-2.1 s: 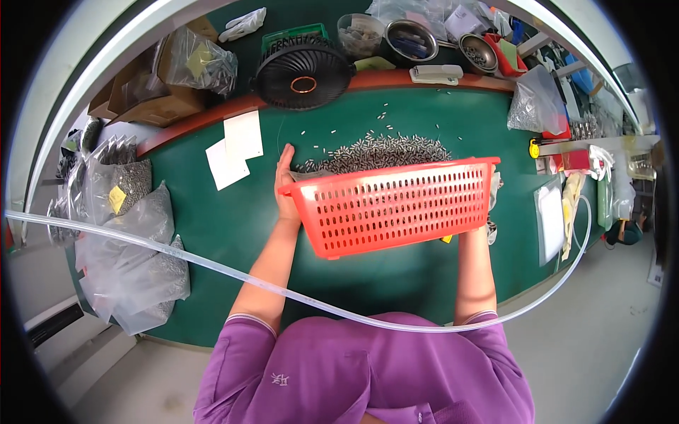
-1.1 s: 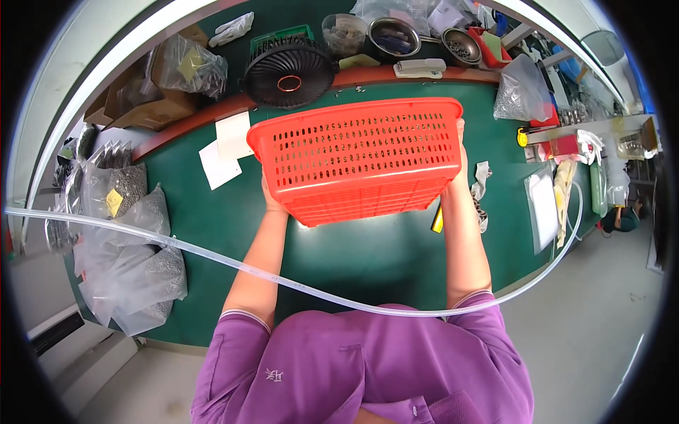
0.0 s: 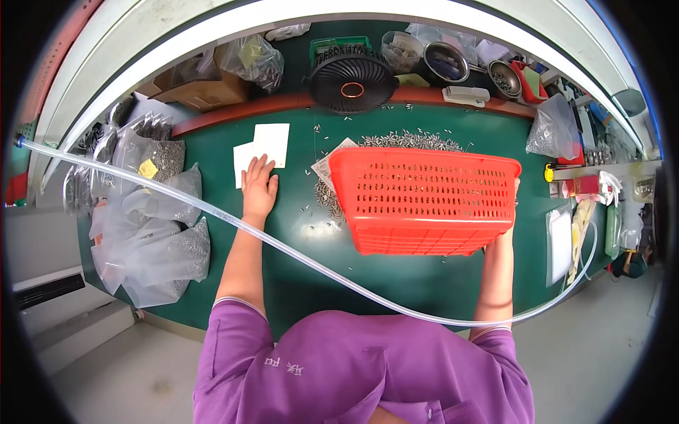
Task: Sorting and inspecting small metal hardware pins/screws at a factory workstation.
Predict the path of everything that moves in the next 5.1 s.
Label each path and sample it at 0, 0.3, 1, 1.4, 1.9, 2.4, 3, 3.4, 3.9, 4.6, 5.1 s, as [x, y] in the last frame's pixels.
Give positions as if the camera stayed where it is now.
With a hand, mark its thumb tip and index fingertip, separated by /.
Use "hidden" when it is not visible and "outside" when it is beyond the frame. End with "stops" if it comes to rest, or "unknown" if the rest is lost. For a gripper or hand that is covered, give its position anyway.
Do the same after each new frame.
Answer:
red plastic basket: [426, 201] [440, 192] [463, 176] [438, 176] [346, 249] [396, 192] [440, 218] [430, 222] [364, 206] [243, 198] [238, 204]
white paper slips: [262, 152] [254, 156] [241, 168] [232, 248] [238, 282] [246, 214] [280, 156] [270, 124] [181, 221] [204, 300] [259, 265]
left hand: [273, 177]/[273, 162] [260, 167]/[231, 169] [237, 181]/[235, 181] [229, 261]/[229, 254] [235, 294]/[233, 285] [234, 228]/[231, 220] [264, 163]/[257, 155] [252, 132]/[246, 131] [183, 240]/[187, 228] [215, 305]/[221, 308] [247, 291]/[251, 285]

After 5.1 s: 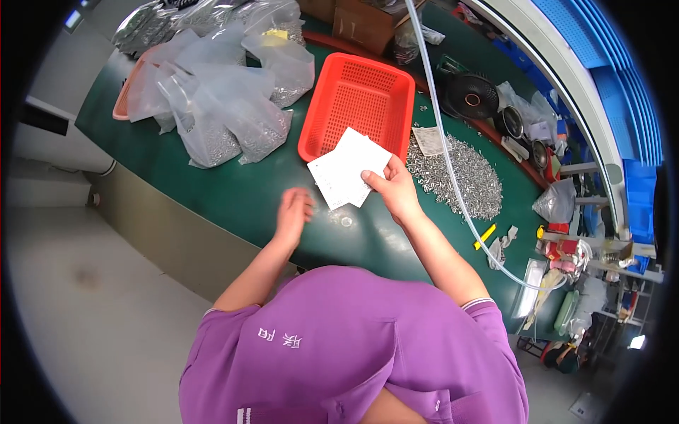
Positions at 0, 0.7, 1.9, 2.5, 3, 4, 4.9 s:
red plastic basket: [359, 111] [359, 111] [399, 103] [355, 110] stops
white paper slips: [348, 169] [383, 168] [458, 128] [369, 160] [398, 199] [408, 225] [414, 241]
left hand: [300, 193]/[303, 192] [321, 170]/[320, 149] [329, 135]/[322, 114] [347, 202]/[350, 191] [359, 202]/[369, 202] [395, 226]/[398, 210] [404, 230]/[405, 226]
right hand: [364, 173]/[369, 154] [395, 176]/[402, 160] [460, 141]/[455, 137] [380, 169]/[382, 158] [409, 210]/[407, 199] [425, 241]/[421, 235] [427, 255]/[423, 258]

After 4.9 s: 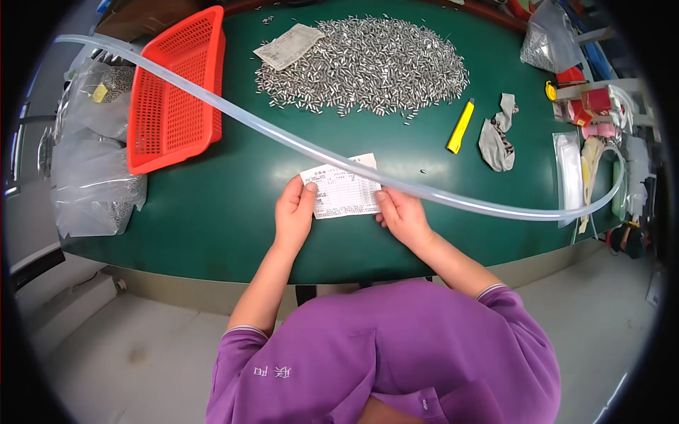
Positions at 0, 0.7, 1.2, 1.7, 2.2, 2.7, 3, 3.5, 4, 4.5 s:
white paper slips: [343, 188] [341, 173] [343, 181] [346, 172] [347, 178] [358, 171] [357, 174] [347, 180] stops
left hand: [312, 183]/[318, 173] [308, 171]/[312, 155] [309, 186]/[309, 166] [317, 183]/[315, 161] [317, 188]/[313, 163] [314, 191]/[304, 160] [316, 195]/[306, 162] [313, 192]/[308, 166] [314, 192]/[311, 177] [311, 190]/[310, 186]
right hand: [376, 196]/[376, 202] [374, 184]/[370, 176] [376, 189]/[374, 176] [381, 177]/[380, 161] [384, 180]/[384, 165] [407, 168]/[403, 159] [404, 170]/[399, 162] [380, 185]/[378, 173] stops

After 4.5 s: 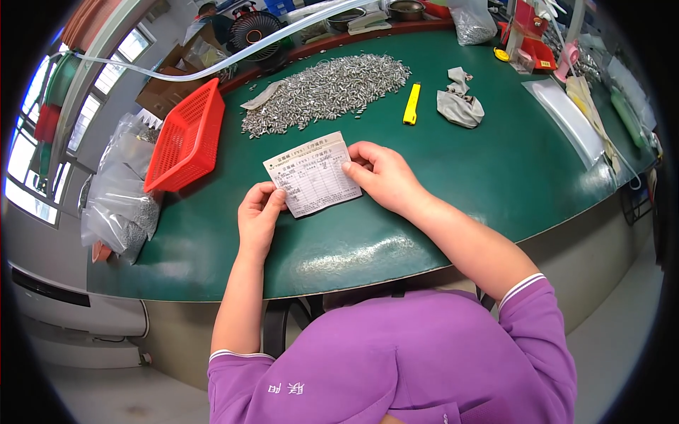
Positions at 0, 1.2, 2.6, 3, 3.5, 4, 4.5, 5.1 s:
white paper slips: [313, 174] [314, 171] [639, 170] [585, 246] [568, 212] [575, 207] hidden hidden
left hand: [282, 191]/[282, 189] [284, 195]/[283, 188] [260, 185]/[265, 176] [442, 280]/[467, 244] [435, 265]/[472, 255] [430, 269]/[469, 259] [443, 271]/[476, 260] [466, 271]/[493, 251]
right hand: [345, 165]/[344, 161] [347, 163]/[347, 161] [624, 195]/[625, 193] [585, 254]/[582, 254] [569, 225]/[569, 225] [573, 209]/[572, 212] [554, 216]/[552, 217] [639, 142]/[636, 137]

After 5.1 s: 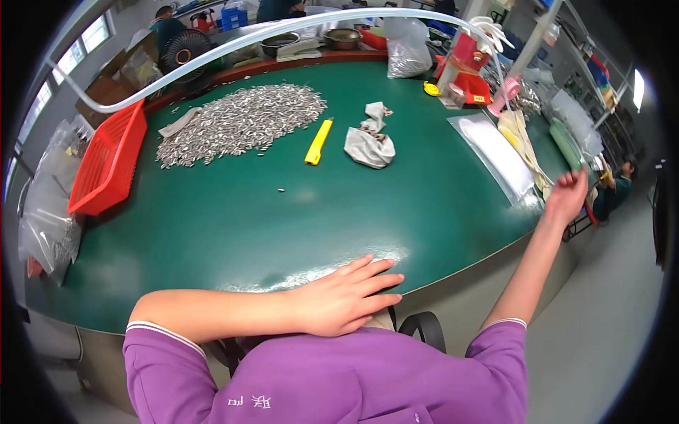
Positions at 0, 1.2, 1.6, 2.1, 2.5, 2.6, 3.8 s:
left hand: [367, 315]/[396, 296] [224, 180]/[206, 147] [234, 191]/[227, 151] [222, 180]/[214, 147] [217, 177]/[214, 149] [217, 177]/[214, 150] [227, 172]/[234, 177]
right hand: [577, 173]/[574, 168] [267, 145]/[248, 138] [279, 150]/[269, 139] [270, 156]/[266, 150] [269, 162]/[265, 157] [269, 162]/[266, 157] [237, 170]/[234, 163]

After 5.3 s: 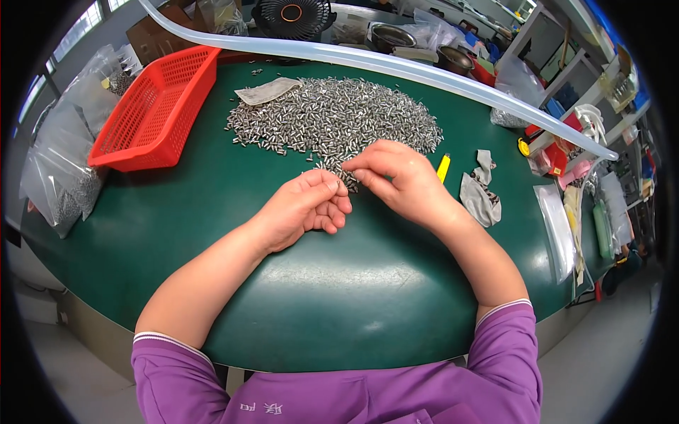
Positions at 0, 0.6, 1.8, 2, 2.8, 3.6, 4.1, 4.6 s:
small metal pins: [338, 189] [332, 182] [335, 184] [342, 190] [330, 185] [348, 192] [346, 188] [327, 197]
left hand: [336, 181]/[343, 192] [327, 174]/[340, 189] [332, 178]/[340, 190] [338, 188]/[338, 188] [326, 179]/[341, 190] [341, 194]/[346, 198] [342, 192]/[345, 199] [329, 179]/[343, 191]
right hand: [362, 174]/[354, 166] [398, 171]/[396, 163] [399, 176]/[399, 169] [399, 177]/[401, 169] [390, 183]/[392, 175] [358, 192]/[357, 183] [359, 184]/[356, 177] [384, 178]/[385, 174]

